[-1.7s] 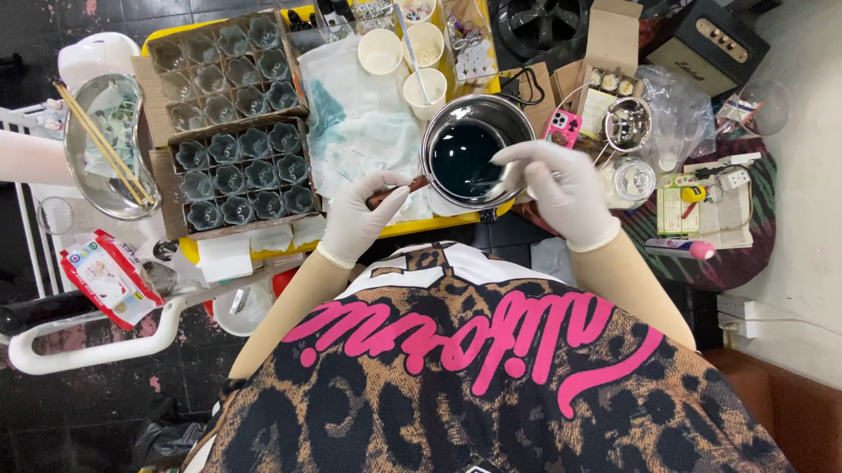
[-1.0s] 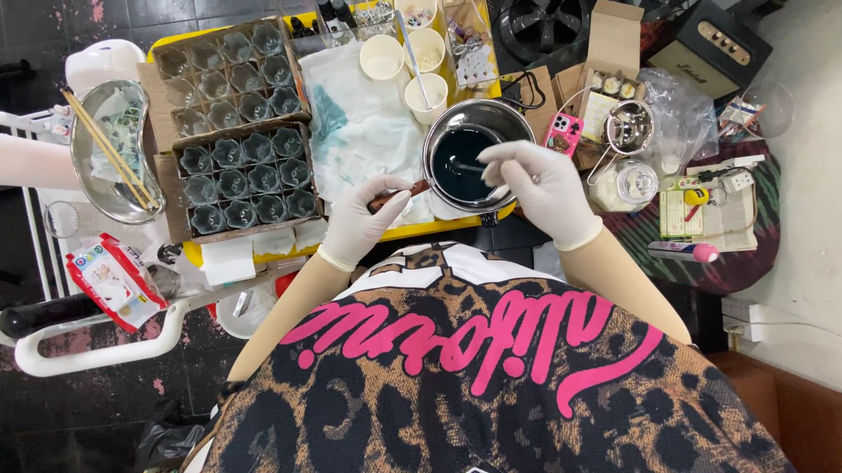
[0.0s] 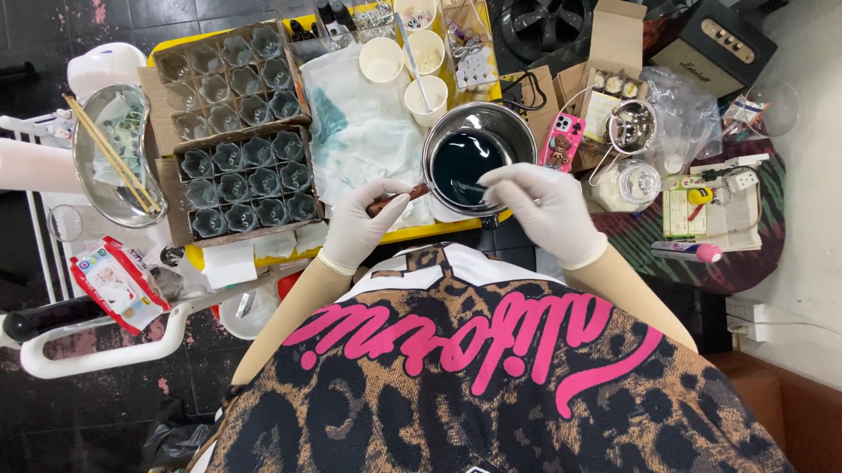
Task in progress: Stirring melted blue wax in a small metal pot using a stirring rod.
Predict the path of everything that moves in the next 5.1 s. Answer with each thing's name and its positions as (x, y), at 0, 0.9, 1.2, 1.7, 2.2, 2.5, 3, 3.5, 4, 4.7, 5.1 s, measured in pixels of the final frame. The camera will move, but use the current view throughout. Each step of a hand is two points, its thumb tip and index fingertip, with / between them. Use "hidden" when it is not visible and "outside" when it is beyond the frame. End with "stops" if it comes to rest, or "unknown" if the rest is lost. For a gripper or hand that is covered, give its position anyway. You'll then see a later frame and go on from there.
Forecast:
thin metal stirring rod: (482, 191) (516, 174) (477, 171) (485, 182) (507, 179) (497, 154) (485, 164) (476, 176) (479, 176) (482, 169) (488, 197)
right hand: (501, 184)/(488, 182) (538, 159)/(522, 160) (490, 186)/(482, 175) (508, 175)/(495, 168) (518, 175)/(510, 164) (509, 159)/(502, 150) (496, 172)/(488, 161) (490, 185)/(479, 179) (496, 187)/(486, 179) (499, 181)/(489, 173) (505, 197)/(494, 192)

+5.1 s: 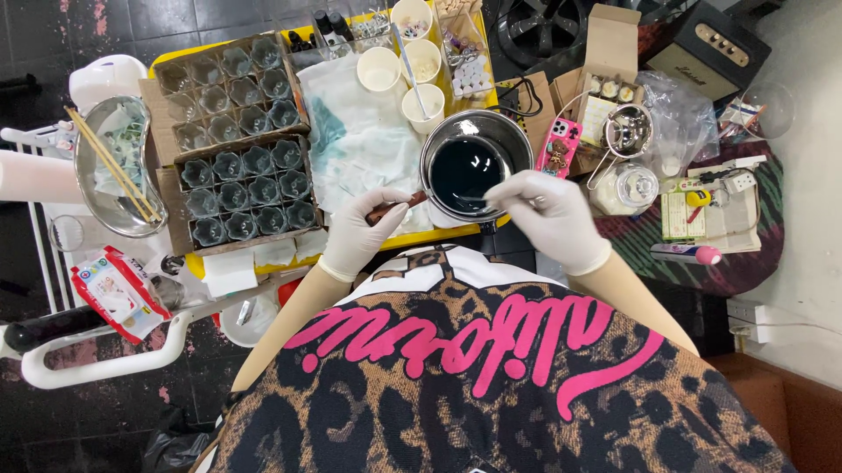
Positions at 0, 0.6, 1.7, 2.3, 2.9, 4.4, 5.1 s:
thin metal stirring rod: (487, 201) (478, 200) (483, 202) (476, 206) (479, 201) (498, 176) (510, 186)
right hand: (504, 201)/(493, 195) (495, 210)/(480, 205) (501, 212)/(488, 205) (495, 213)/(480, 204) (498, 206)/(483, 197) (511, 181)/(500, 173) (529, 191)/(514, 182)

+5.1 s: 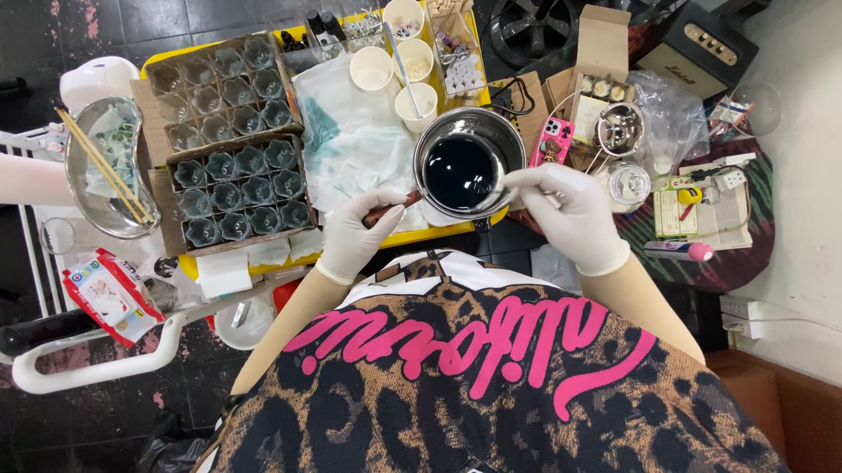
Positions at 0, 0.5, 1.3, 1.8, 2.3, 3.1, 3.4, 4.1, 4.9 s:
thin metal stirring rod: (505, 188) (504, 174) (524, 154) (506, 171) (543, 161) (548, 159) (527, 158) (524, 158) (545, 154)
right hand: (524, 192)/(508, 184) (516, 176)/(503, 168) (550, 149)/(541, 140) (543, 159)/(535, 151) (602, 153)/(602, 142) (606, 154)/(606, 141) (546, 156)/(539, 148) (567, 133)/(565, 113) (602, 143)/(606, 113)

